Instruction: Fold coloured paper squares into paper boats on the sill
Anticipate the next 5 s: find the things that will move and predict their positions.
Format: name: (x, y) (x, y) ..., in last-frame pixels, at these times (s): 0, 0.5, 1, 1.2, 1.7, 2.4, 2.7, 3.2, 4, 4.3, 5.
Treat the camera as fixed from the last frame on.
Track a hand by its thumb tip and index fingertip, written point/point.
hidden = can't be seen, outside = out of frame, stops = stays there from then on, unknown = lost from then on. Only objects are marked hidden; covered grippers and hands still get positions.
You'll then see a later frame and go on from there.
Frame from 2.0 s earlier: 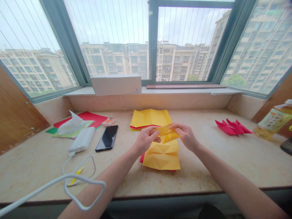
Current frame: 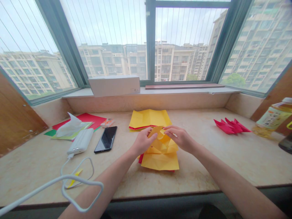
yellow paper boat: (159, 137) (159, 136) (155, 134) (154, 135) (156, 134) (162, 133) (161, 132) (158, 130) (163, 132) (163, 131) (161, 133)
left hand: (159, 134)/(158, 134) (165, 140)/(163, 141) (160, 132)/(160, 130) (158, 131)/(159, 131) (157, 130)/(157, 128) (163, 135)/(159, 134) (160, 133)/(158, 133) (156, 129)/(154, 129) (161, 139)/(162, 131) (160, 136)/(160, 127) (157, 136)/(157, 137)
right hand: (167, 134)/(163, 134) (166, 131)/(163, 129) (161, 138)/(156, 130) (159, 143)/(155, 131) (164, 136)/(158, 129) (170, 131)/(165, 123) (172, 130)/(166, 122) (171, 129)/(166, 128) (166, 135)/(163, 125) (167, 135)/(165, 123) (165, 134)/(165, 135)

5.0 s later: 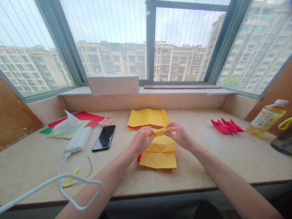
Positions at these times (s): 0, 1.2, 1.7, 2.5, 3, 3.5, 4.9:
left hand: (155, 135)/(155, 136) (161, 134)/(157, 142) (160, 135)/(153, 143) (158, 136)/(158, 140) (158, 135)/(158, 139) (154, 140)/(161, 130) (156, 137)/(159, 138)

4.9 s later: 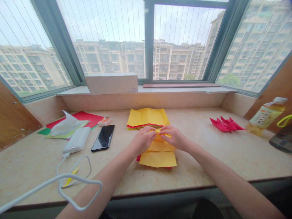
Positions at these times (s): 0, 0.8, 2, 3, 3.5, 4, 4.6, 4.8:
yellow paper boat: (158, 132) (157, 133) (157, 138) (157, 136) (156, 133) (195, 117) (205, 123) (209, 126)
left hand: (156, 137)/(158, 138) (153, 136)/(156, 135) (157, 142)/(157, 140) (157, 140)/(157, 141) (155, 136)/(157, 137) (148, 129)/(149, 131) (149, 131)/(150, 133) (150, 133)/(151, 136)
right hand: (161, 137)/(158, 136) (162, 137)/(160, 140) (161, 141)/(161, 144) (160, 139)/(160, 142) (159, 138)/(159, 138) (198, 118)/(199, 120) (192, 120)/(191, 120) (168, 121)/(168, 122)

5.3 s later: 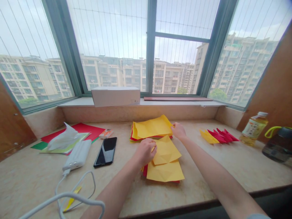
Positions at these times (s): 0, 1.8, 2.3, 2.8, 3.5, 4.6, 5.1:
creased yellow paper square: (152, 127) (161, 132) (154, 130) (156, 130) (167, 138) (179, 162) (175, 156)
left hand: (157, 147)/(157, 150) (146, 133)/(158, 131) (147, 130)/(144, 129) (147, 129)/(146, 128) (130, 125)/(143, 123) (152, 135)/(155, 131) (155, 136)/(153, 131)
right hand: (172, 127)/(172, 126) (182, 130)/(181, 128) (174, 143)/(167, 139) (173, 151)/(168, 130) (180, 133)/(174, 128) (182, 136)/(176, 132) (181, 136)/(175, 130)

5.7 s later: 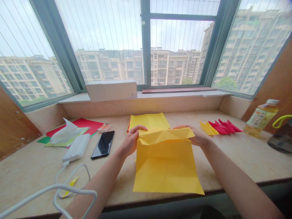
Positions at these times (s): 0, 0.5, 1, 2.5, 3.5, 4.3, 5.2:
creased yellow paper square: (166, 158) (162, 152) (159, 145) (160, 143) (152, 125) (150, 134) (153, 134)
left hand: (145, 132)/(146, 131) (140, 124)/(147, 124) (147, 129)/(143, 118) (142, 124)/(145, 124) (146, 128)/(148, 123) (152, 130)/(151, 127) (155, 137)/(141, 118)
right hand: (179, 133)/(173, 130) (176, 134)/(171, 130) (180, 119)/(171, 117) (175, 125)/(172, 120) (167, 131)/(168, 125) (161, 144)/(154, 144) (160, 143)/(156, 131)

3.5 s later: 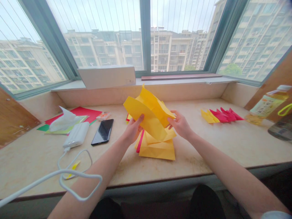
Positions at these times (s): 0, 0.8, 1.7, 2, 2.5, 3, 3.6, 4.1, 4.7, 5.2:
creased yellow paper square: (150, 113) (148, 121) (151, 122) (155, 119) (160, 117) (157, 118) (156, 120) (159, 118) (152, 117) (153, 117)
left hand: (144, 115)/(146, 111) (150, 117)/(150, 115) (154, 125)/(139, 106) (155, 125)/(147, 107) (152, 123)/(143, 106) (149, 120)/(149, 116) (150, 118)/(150, 116) (159, 139)/(149, 109) (154, 126)/(142, 111) (151, 121)/(146, 121)
right hand: (166, 119)/(168, 113) (159, 132)/(153, 132) (159, 131)/(155, 118) (160, 126)/(154, 125) (170, 120)/(165, 117) (167, 123)/(164, 120) (169, 123)/(163, 120) (175, 120)/(168, 116) (166, 123)/(160, 121) (166, 123)/(161, 121)

